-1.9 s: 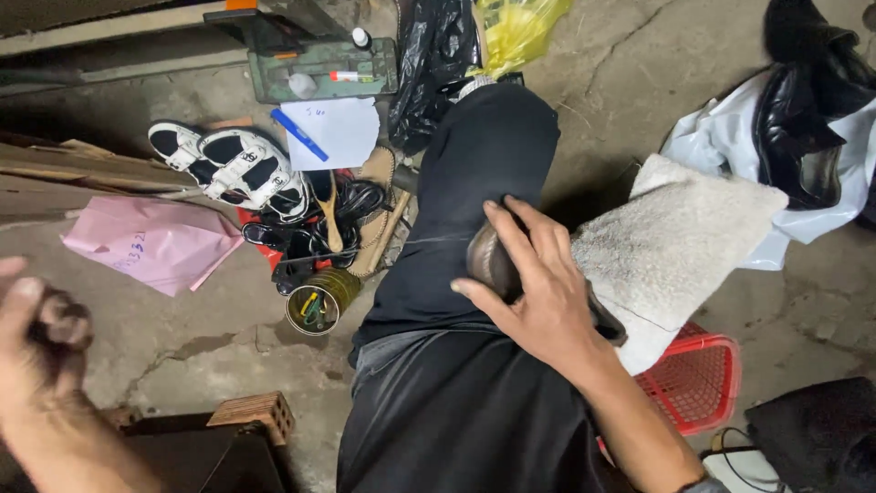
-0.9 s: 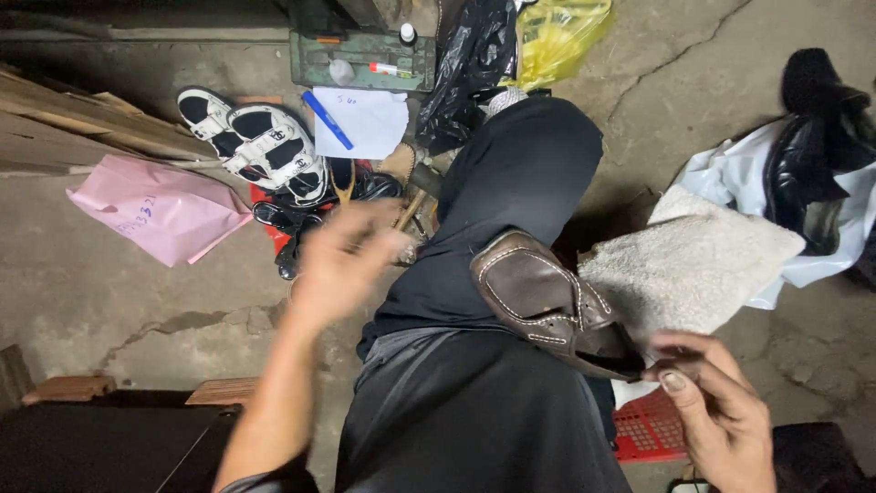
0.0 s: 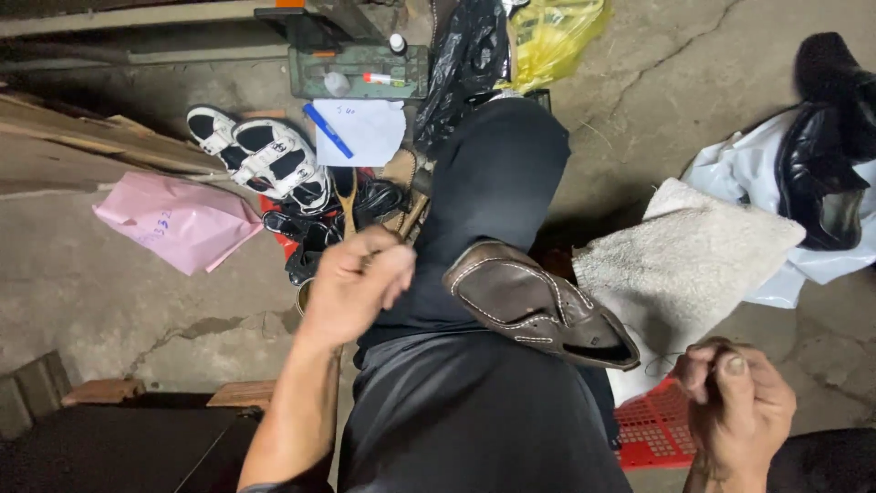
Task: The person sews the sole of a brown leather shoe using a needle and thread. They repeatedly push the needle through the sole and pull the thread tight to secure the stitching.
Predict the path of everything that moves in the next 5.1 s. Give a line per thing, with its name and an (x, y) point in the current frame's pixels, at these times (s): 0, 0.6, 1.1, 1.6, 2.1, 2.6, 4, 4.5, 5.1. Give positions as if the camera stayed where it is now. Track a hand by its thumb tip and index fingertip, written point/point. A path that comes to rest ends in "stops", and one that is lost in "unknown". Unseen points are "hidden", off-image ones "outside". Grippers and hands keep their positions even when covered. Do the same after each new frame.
brown leather shoe: (537, 305) (546, 299) (580, 288) (699, 313) (714, 338) (709, 336) (532, 269) (526, 264) (537, 277)
wooden-handled stitching awl: (378, 283) (441, 282) (537, 307) (547, 259) (717, 383) (705, 372) (430, 271) (421, 263) (437, 269)
thin black thread: (660, 364) (653, 352) (690, 321) (771, 253) stops
left hand: (404, 254)/(401, 275) (477, 280)/(462, 245) (592, 308)/(571, 255) (528, 299)/(548, 248) (654, 393)/(722, 376) (646, 386)/(725, 368) (406, 301)/(462, 272) (399, 303)/(453, 265) (438, 281)/(459, 277)
right hand: (728, 357)/(699, 355) (724, 340)/(714, 350) (527, 303)/(611, 217) (753, 374)/(713, 239) (791, 408)/(719, 261) (783, 410)/(707, 258) (484, 290)/(495, 210) (460, 280)/(476, 208) (464, 281)/(484, 218)

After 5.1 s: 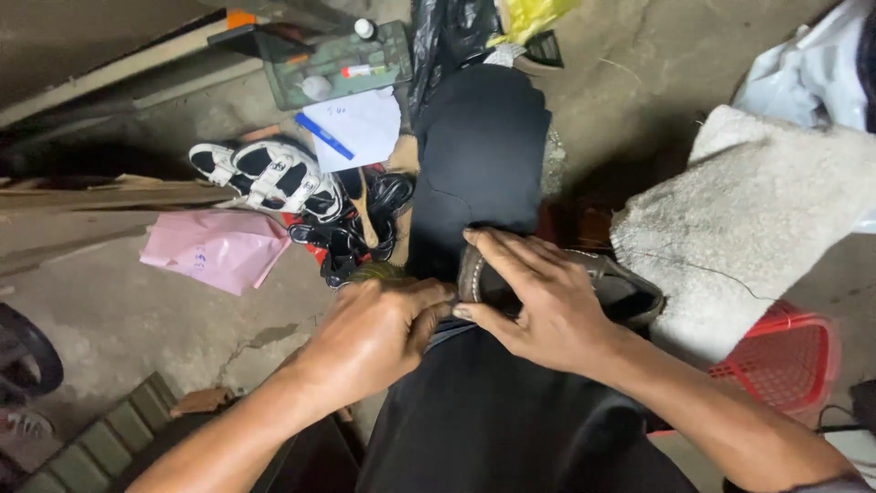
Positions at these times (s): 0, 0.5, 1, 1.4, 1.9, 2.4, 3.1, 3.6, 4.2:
brown leather shoe: (547, 281) (554, 335) (569, 324) (590, 305) (650, 314) (595, 293) (602, 289) (564, 268) (546, 261)
wooden-handled stitching awl: (427, 301) (421, 315) (422, 298) (451, 293) (463, 263) (463, 263) (463, 263) (438, 223) (400, 225)
thin black thread: (705, 270) (688, 278) (677, 283) (711, 279) (709, 300) (706, 323) hidden hidden (684, 318)
left hand: (433, 311)/(458, 299) (452, 324)/(451, 309) (450, 306)/(452, 290) (478, 296)/(468, 282) (616, 338)/(618, 317) (602, 338)/(576, 332) (623, 330)/(609, 342) (461, 253)/(454, 227) (422, 246)/(439, 237)
right hand: (461, 306)/(471, 233) (573, 338)/(570, 294) (829, 420)/(854, 411) (654, 309)/(656, 282) (746, 395)/(731, 396) (674, 321)/(662, 308) (599, 308)/(587, 300) (587, 292)/(562, 269) (585, 276)/(528, 251)

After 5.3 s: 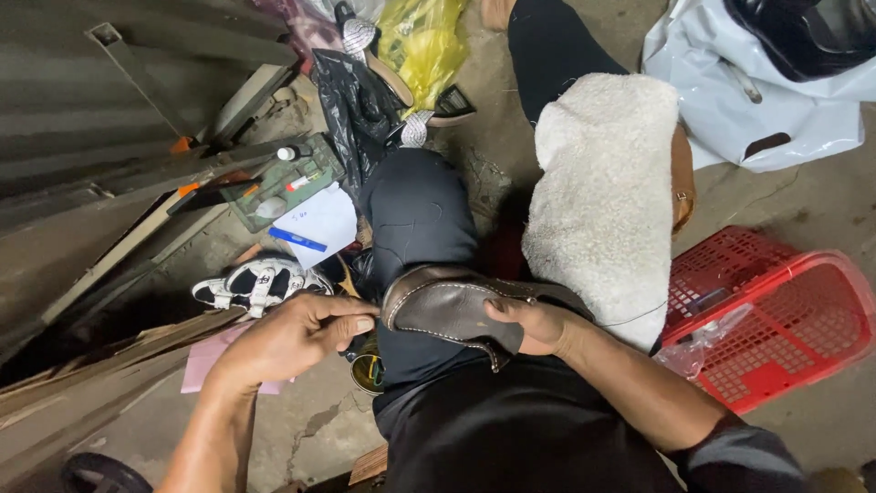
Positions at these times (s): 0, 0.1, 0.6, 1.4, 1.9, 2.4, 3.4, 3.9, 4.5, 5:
brown leather shoe: (472, 310) (470, 311) (472, 313) (463, 301) (464, 314) (479, 321) (463, 335) (469, 331) (480, 330) (486, 330)
wooden-handled stitching awl: (342, 318) (340, 323) (343, 320) (320, 300) (358, 313) (358, 303) (358, 298) (376, 314) (351, 326) (371, 334)
thin black thread: (637, 316) (637, 316) (637, 316) (637, 316) (632, 314) (627, 312) (564, 330) (564, 330) (407, 286) (420, 297)
left hand: (368, 324)/(383, 316) (372, 328)/(385, 316) (370, 339)/(379, 322) (360, 318)/(309, 318) (408, 323)/(386, 255) (402, 315)/(385, 250) (366, 285)/(373, 260) (405, 302)/(408, 294) (376, 302)/(387, 300) (396, 316)/(406, 313)
right hand: (488, 299)/(449, 313) (484, 302)/(447, 312) (506, 326)/(547, 343) (497, 307)/(493, 330) (529, 339)/(539, 327) (707, 312)/(722, 280) (421, 332)/(401, 233) (431, 334)/(421, 235) (467, 347)/(445, 240) (479, 349)/(455, 240)

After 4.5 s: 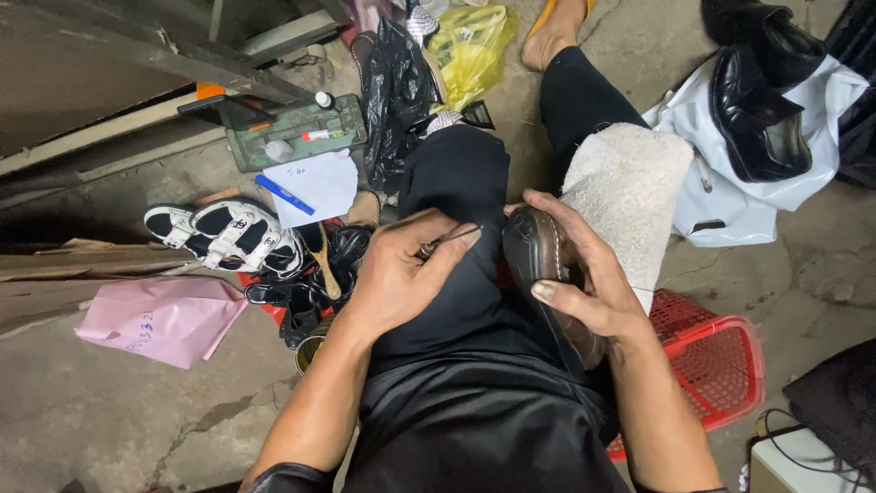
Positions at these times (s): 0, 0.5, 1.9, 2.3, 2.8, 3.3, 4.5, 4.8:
brown leather shoe: (550, 281) (556, 282) (517, 278) (513, 284) (509, 295) (516, 284) (593, 318) (634, 323)
wooden-handled stitching awl: (431, 249) (462, 256) (376, 289) (188, 347) (238, 295) (400, 227) (477, 259) (542, 268)
thin black thread: (493, 226) (508, 236) (437, 258) (383, 271) (375, 223) (596, 343) (547, 252) (599, 249)
left hand: (469, 229)/(478, 231) (497, 241)/(507, 240) (416, 276)/(394, 304) (235, 317)/(229, 356) (289, 268)/(250, 194) (458, 243)/(435, 173) (543, 247)/(534, 195) (596, 259)/(608, 232)
right hand: (539, 291)/(529, 197) (551, 295)/(539, 199) (464, 274)/(459, 221) (465, 267)/(464, 213) (546, 348)/(559, 282) (661, 347)/(644, 371) (538, 320)/(557, 229) (604, 325)/(623, 231)

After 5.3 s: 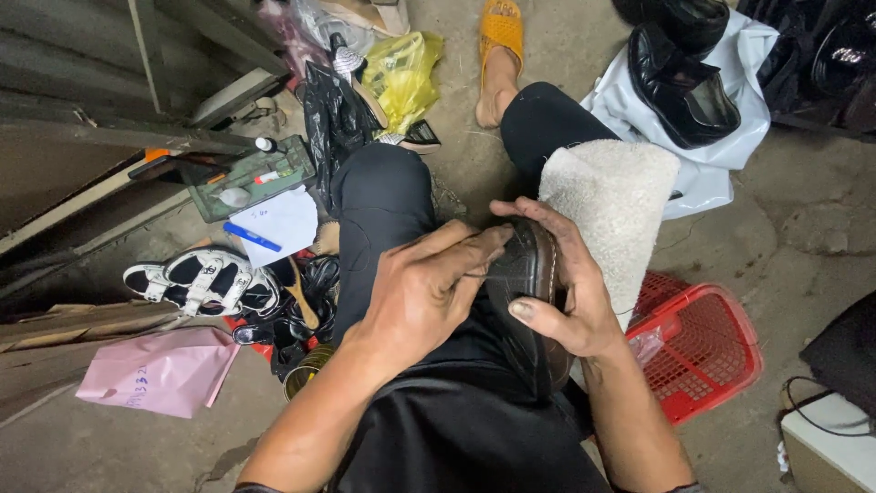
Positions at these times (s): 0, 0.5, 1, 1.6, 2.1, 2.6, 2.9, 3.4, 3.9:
brown leather shoe: (530, 299) (526, 302) (447, 277) (456, 291) (405, 285) (359, 296) (388, 289) (412, 291) (478, 352)
wooden-handled stitching awl: (458, 275) (456, 277) (13, 406) (279, 275) (322, 265) (250, 290) (330, 297) (324, 307) (406, 397)
thin black thread: (493, 255) (491, 270) (364, 273) (478, 301) (572, 324) (469, 314) (527, 315) (564, 352) hidden
left hand: (490, 242)/(503, 258) (490, 257)/(483, 269) (45, 385)/(59, 406) (318, 266)/(312, 223) (368, 279)/(337, 211) (287, 260)/(299, 280) (367, 289)/(355, 257) (365, 291)/(357, 272) (438, 378)/(437, 325)
right hand: (517, 304)/(526, 205) (503, 317)/(511, 206) (402, 261)/(412, 185) (488, 332)/(498, 278) (591, 335)/(609, 368) (577, 270)/(565, 303) (590, 273)/(576, 298) (608, 335)/(618, 363) (476, 407)/(509, 262)

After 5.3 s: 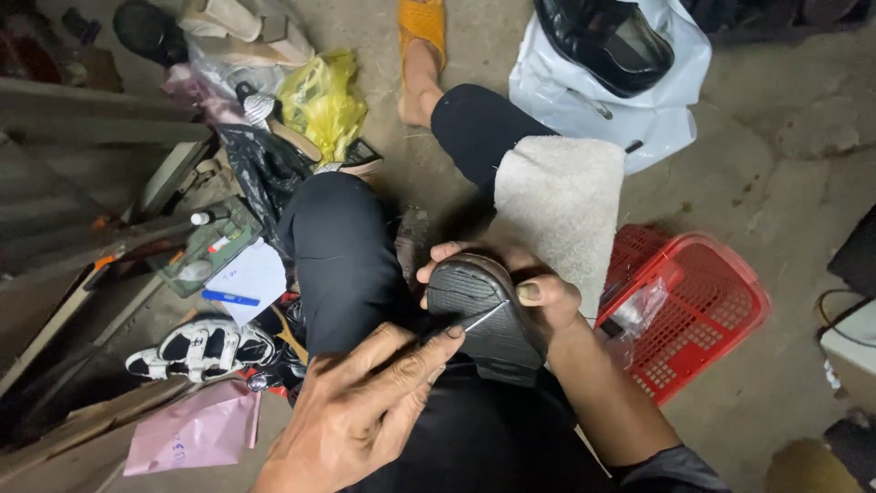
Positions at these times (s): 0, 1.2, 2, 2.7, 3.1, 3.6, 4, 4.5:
brown leather shoe: (482, 315) (379, 337) (367, 332) (362, 358) (357, 374) (360, 381) (367, 370) (366, 359)
wooden-handled stitching awl: (441, 337) (231, 367) (281, 361) (258, 371) (211, 407) (214, 406) (209, 395) (209, 395)
thin black thread: hidden hidden hidden hidden (548, 312) (540, 346) (530, 388) (534, 362)
left hand: (416, 373)/(451, 334) (246, 383)/(283, 350) (250, 410)/(276, 413) (268, 381)/(292, 372) (241, 406)/(259, 386) (256, 385)/(259, 366) (397, 411)/(392, 367) (419, 399)/(389, 367)
right hand: (521, 297)/(437, 251) (334, 348)/(323, 279) (317, 352)/(302, 281) (301, 370)/(290, 306) (657, 350)/(653, 342) (421, 386)/(390, 356) (421, 367)/(409, 345) (416, 332)/(439, 349)

